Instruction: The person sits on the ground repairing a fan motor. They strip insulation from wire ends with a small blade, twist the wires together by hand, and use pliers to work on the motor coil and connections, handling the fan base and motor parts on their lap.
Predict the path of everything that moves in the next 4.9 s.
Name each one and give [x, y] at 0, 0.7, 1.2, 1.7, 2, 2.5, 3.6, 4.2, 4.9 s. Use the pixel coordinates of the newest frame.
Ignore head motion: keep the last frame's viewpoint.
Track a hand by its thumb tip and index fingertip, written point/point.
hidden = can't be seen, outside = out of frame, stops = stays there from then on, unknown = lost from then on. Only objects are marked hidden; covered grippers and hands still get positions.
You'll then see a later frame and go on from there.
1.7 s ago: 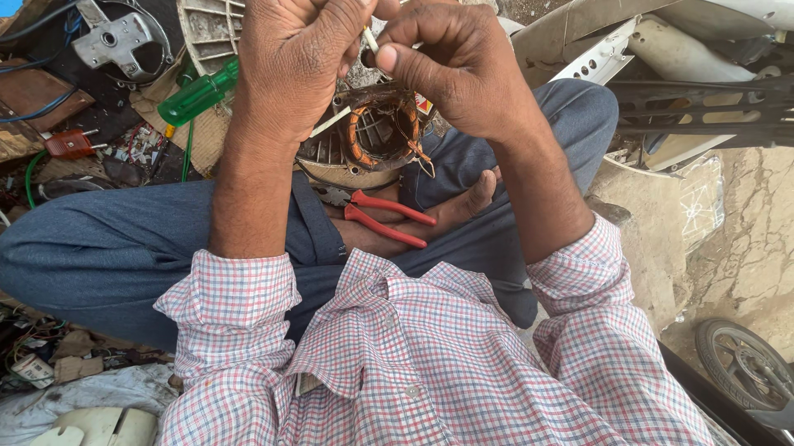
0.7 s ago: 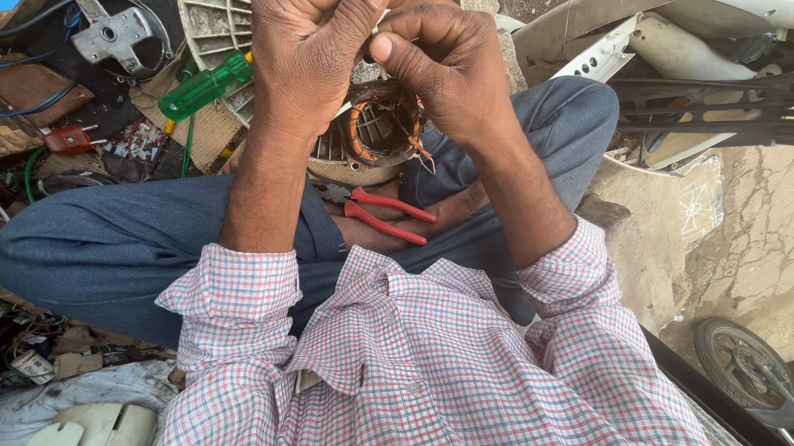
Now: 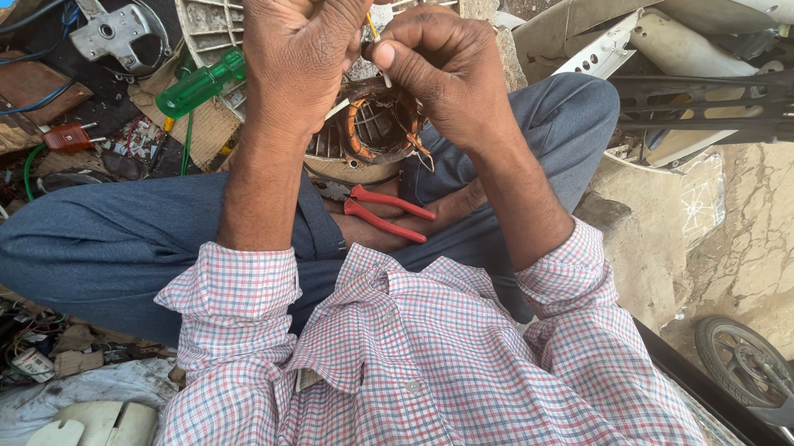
yellow lead wire: [371, 25] [357, 17] [345, 17] [301, 67] [301, 92] [307, 81] [429, 16] [472, 34] [453, 32]
white insulating sleeve: [386, 77] [378, 60] [370, 56] [365, 81] [353, 89] [355, 86] [409, 47] [412, 64] [391, 68]
white insulating sleeve: [336, 109] [336, 109] [336, 109] [336, 109] [336, 109] [336, 109] [336, 109] [337, 100] [337, 79]
left hand: outside/[369, 19] outside/[347, 1] outside [282, 57]/[296, 65] [282, 88]/[291, 90] [293, 73]/[297, 70] [319, 117]/[311, 79] [326, 120]/[330, 93] [302, 109]/[289, 92]
right hand: [380, 53]/[379, 54] [419, 43]/[414, 36] [441, 60]/[437, 50] [448, 81]/[448, 62] [383, 94]/[382, 74] [379, 94]/[378, 77] [402, 65]/[406, 55] [409, 77]/[414, 56] [387, 78]/[394, 67]

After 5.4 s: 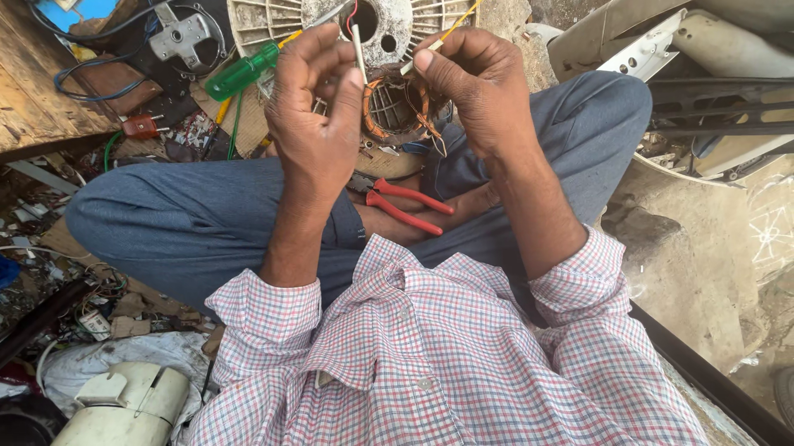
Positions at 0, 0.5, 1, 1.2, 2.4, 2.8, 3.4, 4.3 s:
yellow lead wire: [460, 20] [468, 24] [479, 29] [483, 26] [474, 42] [454, 59] [450, 49] [444, 32]
white insulating sleeve: [422, 57] [419, 63] [415, 68] [416, 68] [423, 68] [421, 69] [428, 76] [421, 76]
white insulating sleeve: [360, 55] [394, 69] [395, 66] [390, 63] [392, 74] [390, 75] [395, 75] [396, 81]
red lead wire: [350, 17] [350, 17] [350, 17] [350, 17] [350, 17] [350, 17] [350, 17] outside
left hand: [358, 75]/[331, 33] [385, 79]/[379, 46] [382, 79]/[364, 30] [380, 76]/[349, 21] [393, 77]/[380, 24] [388, 82]/[383, 20] [391, 77]/[375, 16] [360, 50]/[342, 15]
right hand: [422, 61]/[425, 62] [411, 75]/[423, 66] [443, 52]/[440, 55] [448, 51]/[445, 51] [461, 59]/[453, 63] [458, 79]/[463, 51] [444, 86]/[447, 64] [467, 45]/[479, 10]

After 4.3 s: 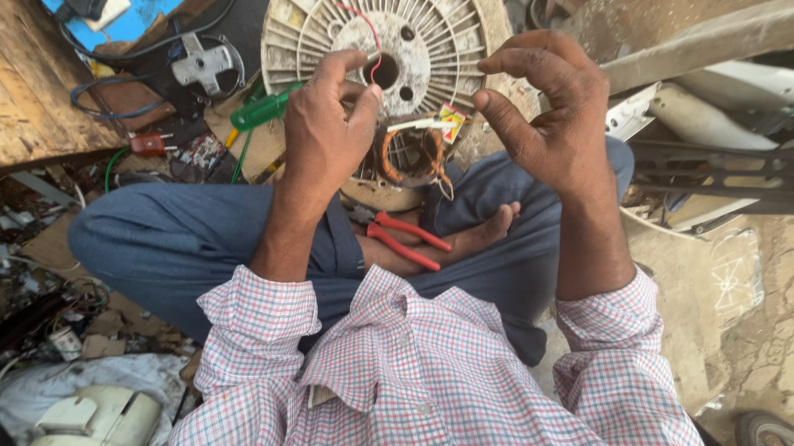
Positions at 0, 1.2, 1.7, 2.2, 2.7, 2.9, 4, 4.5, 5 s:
red lead wire: [375, 43] [379, 45] [408, 67] [441, 90] [463, 110] [494, 120] [484, 121] [494, 120] [494, 120]
left hand: [374, 92]/[361, 60] [350, 81]/[350, 67] [370, 97]/[370, 79] [394, 108]/[394, 76] [395, 121]/[398, 111] [396, 125]/[396, 115] [385, 129]/[382, 115] [377, 111]/[357, 86] [154, 142]/[130, 126]
right hand: [477, 100]/[489, 72] [361, 87]/[358, 63] [414, 82]/[413, 62] [470, 92]/[471, 79] [479, 115]/[488, 96] [568, 136]/[581, 92] [429, 168]/[432, 154] [435, 163]/[434, 150] [476, 215]/[483, 193]

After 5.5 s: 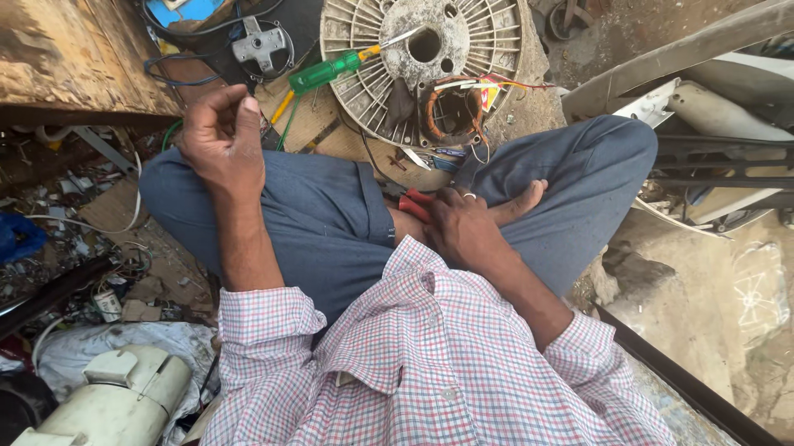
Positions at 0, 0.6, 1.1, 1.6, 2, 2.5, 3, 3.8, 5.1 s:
red-handled pliers: [418, 204] [436, 214] [428, 202] [453, 205] stops
blue wire with bare copper end: [447, 152] [447, 152] [447, 152] hidden hidden hidden hidden hidden [477, 136]
left hand: [251, 88]/[237, 77] [231, 76]/[216, 62] [230, 101]/[221, 95] [445, 135]/[453, 122] [433, 145]/[443, 128] [393, 116]/[404, 98] [413, 108]/[419, 93] [434, 119]/[438, 103] [469, 130]/[460, 126]
right hand: [424, 233]/[420, 200] [447, 233]/[451, 219] [427, 229]/[435, 218] [457, 154]/[464, 132] [431, 158]/[435, 142] [421, 135]/[421, 121] [430, 119]/[431, 106] [447, 125]/[450, 108] [480, 145]/[484, 129]

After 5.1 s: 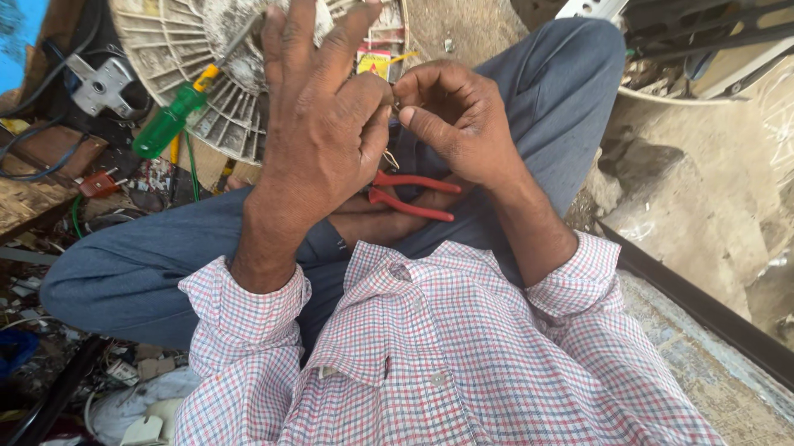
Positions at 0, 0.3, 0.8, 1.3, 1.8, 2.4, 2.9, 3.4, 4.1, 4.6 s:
blue wire with bare copper end: [397, 109] [390, 109] hidden hidden hidden hidden [397, 122] [395, 129] [408, 126] [415, 132]
left hand: [383, 108]/[369, 110] [384, 114]/[371, 110] [391, 105]/[383, 98] [391, 103]/[383, 97] [396, 113]/[385, 100] [386, 111]/[368, 121] [387, 118]/[377, 115] [387, 120]/[376, 124] [381, 125]/[373, 112] [390, 125]/[394, 116]
right hand: [405, 116]/[404, 95] [403, 113]/[407, 106] [401, 92]/[399, 85] [408, 101]/[412, 91] [410, 104]/[409, 88] [413, 104]/[410, 92] [400, 128]/[398, 114] [393, 133]/[396, 113] [402, 134]/[405, 108] [427, 140]/[429, 123]

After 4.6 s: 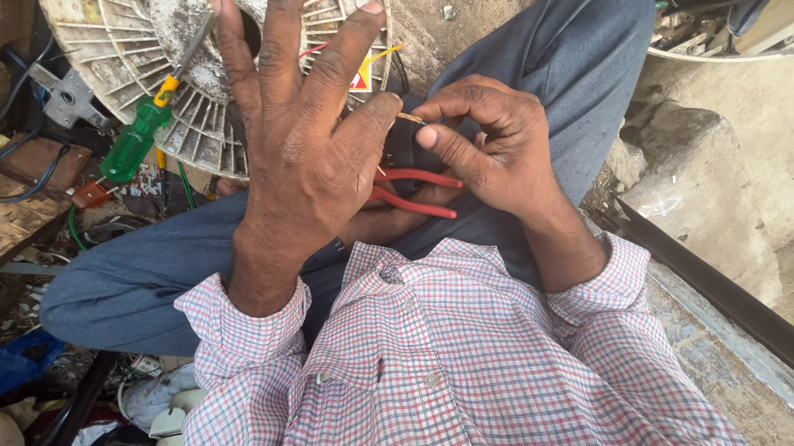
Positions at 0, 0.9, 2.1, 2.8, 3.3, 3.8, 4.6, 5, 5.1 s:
blue wire with bare copper end: [412, 119] [381, 101] [420, 94] [420, 99] [406, 98] [391, 103] [384, 103] [380, 107] [379, 110]
left hand: [379, 123]/[382, 112] [352, 119]/[377, 92] [393, 93]/[397, 90] [391, 102]/[400, 94] [368, 94]/[391, 56] [367, 99]/[384, 55] [375, 99]/[359, 61] [366, 116]/[352, 41] [366, 114]/[357, 44]
right hand: [422, 135]/[423, 115] [390, 115]/[392, 99] [440, 100]/[444, 95] [432, 105]/[437, 100] [425, 117]/[426, 83] [397, 113]/[398, 100] [390, 111]/[393, 100] [391, 116]/[386, 105] [388, 121]/[384, 107]

